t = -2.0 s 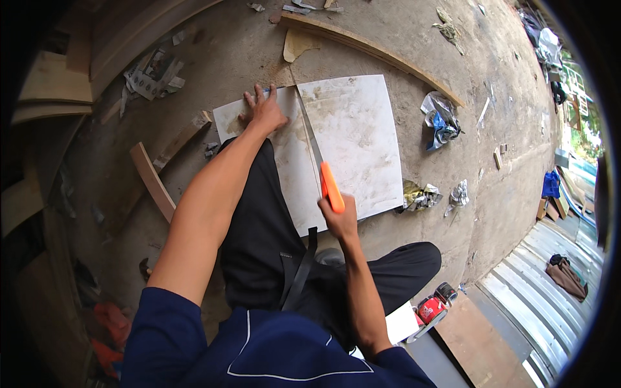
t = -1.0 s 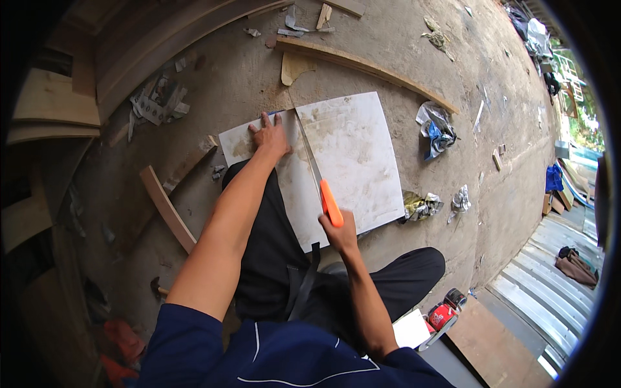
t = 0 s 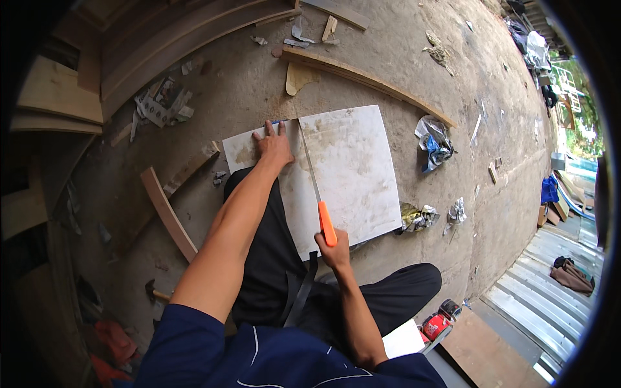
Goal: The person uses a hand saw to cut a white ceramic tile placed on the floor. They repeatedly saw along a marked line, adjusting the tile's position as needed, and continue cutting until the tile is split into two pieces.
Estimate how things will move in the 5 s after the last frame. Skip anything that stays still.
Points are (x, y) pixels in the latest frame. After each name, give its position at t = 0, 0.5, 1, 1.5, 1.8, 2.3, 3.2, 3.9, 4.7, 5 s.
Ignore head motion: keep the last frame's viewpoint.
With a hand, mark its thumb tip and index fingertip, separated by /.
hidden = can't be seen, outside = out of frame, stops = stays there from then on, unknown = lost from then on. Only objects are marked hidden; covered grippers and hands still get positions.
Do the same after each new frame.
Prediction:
hand saw with orange handle: (321, 203) (321, 192) (323, 184) (324, 197) (326, 192) (326, 198) (319, 171) (324, 188) (326, 197) (316, 137)
right hand: (316, 227)/(321, 233) (316, 216)/(321, 223) (318, 210)/(324, 217) (320, 221)/(325, 228) (322, 219)/(327, 227) (322, 224)/(326, 230) (315, 202)/(320, 209) (320, 216)/(326, 224) (321, 222)/(326, 231) (312, 175)/(319, 185)

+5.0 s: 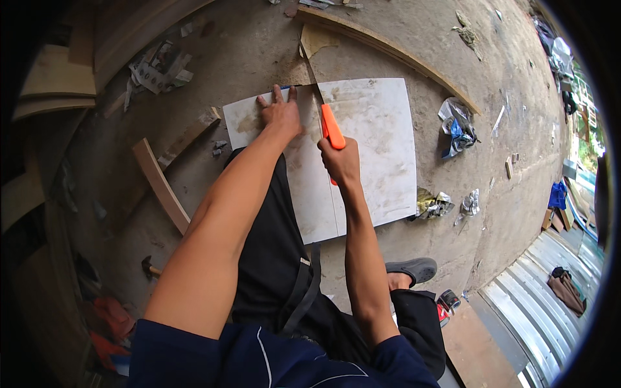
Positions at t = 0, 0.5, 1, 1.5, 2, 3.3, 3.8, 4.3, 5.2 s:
hand saw with orange handle: (325, 107) (325, 116) (328, 118) (330, 141) (330, 152) (329, 143) (335, 147) (334, 154) (336, 152)
right hand: (319, 150)/(326, 163) (321, 159)/(326, 169) (322, 163)/(328, 174) (324, 180)/(329, 189) (323, 187)/(327, 196) (323, 181)/(328, 191) (326, 187)/(331, 196) (329, 193)/(334, 204) (329, 194)/(335, 207)

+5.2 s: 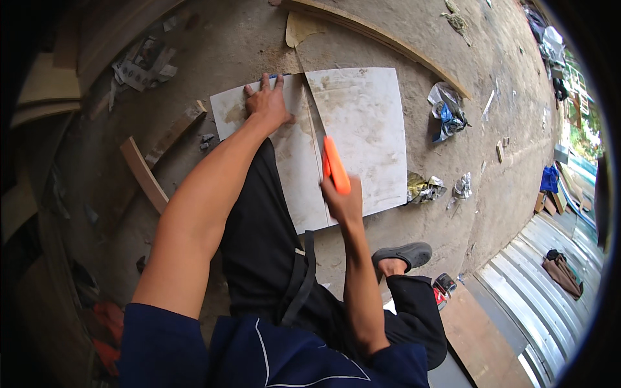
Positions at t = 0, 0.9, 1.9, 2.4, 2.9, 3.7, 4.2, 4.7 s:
hand saw with orange handle: (328, 139) (323, 150) (324, 187) (322, 173) (320, 151) (325, 188) (321, 181) (318, 162)
right hand: (323, 181)/(329, 194) (317, 190)/(324, 200) (318, 216)/(321, 221) (317, 200)/(322, 206) (314, 185)/(320, 192) (318, 212)/(322, 219) (317, 211)/(318, 212) (312, 192)/(317, 196)

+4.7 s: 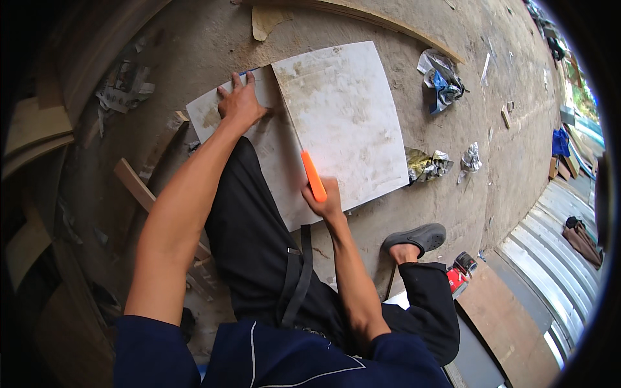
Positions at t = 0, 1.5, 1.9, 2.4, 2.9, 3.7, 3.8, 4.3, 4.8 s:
hand saw with orange handle: (305, 153) (296, 105) (293, 97) (294, 89) (296, 103) (300, 121) (301, 113) (300, 131) (309, 150)
right hand: (303, 185)/(309, 188) (298, 154)/(309, 166) (294, 145)/(306, 160) (294, 136)/(304, 151) (294, 151)/(305, 165) (300, 166)/(310, 179) (300, 161)/(309, 174) (301, 179)/(310, 189) (309, 191)/(318, 201)

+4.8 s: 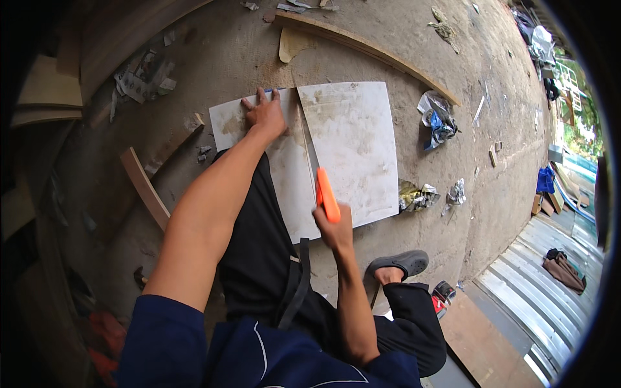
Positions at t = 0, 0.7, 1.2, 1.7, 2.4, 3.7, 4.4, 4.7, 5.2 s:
hand saw with orange handle: (320, 170) (312, 135) (312, 131) (314, 141) (322, 188) (322, 204) (306, 134) (303, 152) (299, 130)
right hand: (316, 207)/(322, 217) (309, 179)/(316, 191) (307, 173)/(314, 184) (308, 183)/(314, 194) (313, 217)/(318, 225) (313, 233)/(319, 241) (296, 176)/(305, 184) (295, 190)/(304, 195) (288, 175)/(294, 176)

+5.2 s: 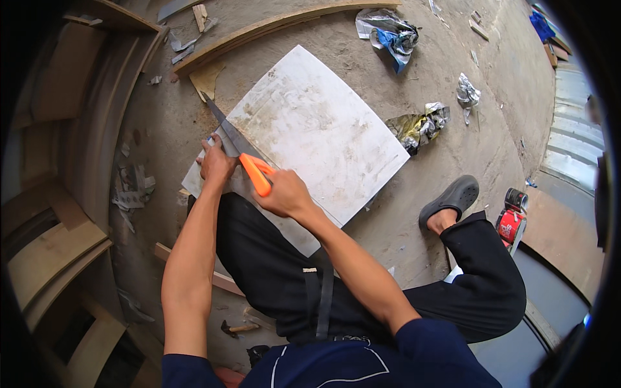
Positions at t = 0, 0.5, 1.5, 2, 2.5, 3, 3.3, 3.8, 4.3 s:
hand saw with orange handle: (244, 156) (250, 162) (270, 198) (286, 210) (287, 209) (276, 189) (288, 206) (302, 222) (323, 217)
right hand: (260, 201)/(269, 195) (263, 204)/(274, 201) (284, 237)/(291, 230) (288, 243)/(291, 232) (290, 234)/(299, 233) (285, 222)/(294, 217) (297, 237)/(308, 238) (307, 251)/(316, 253) (331, 250)/(340, 253)

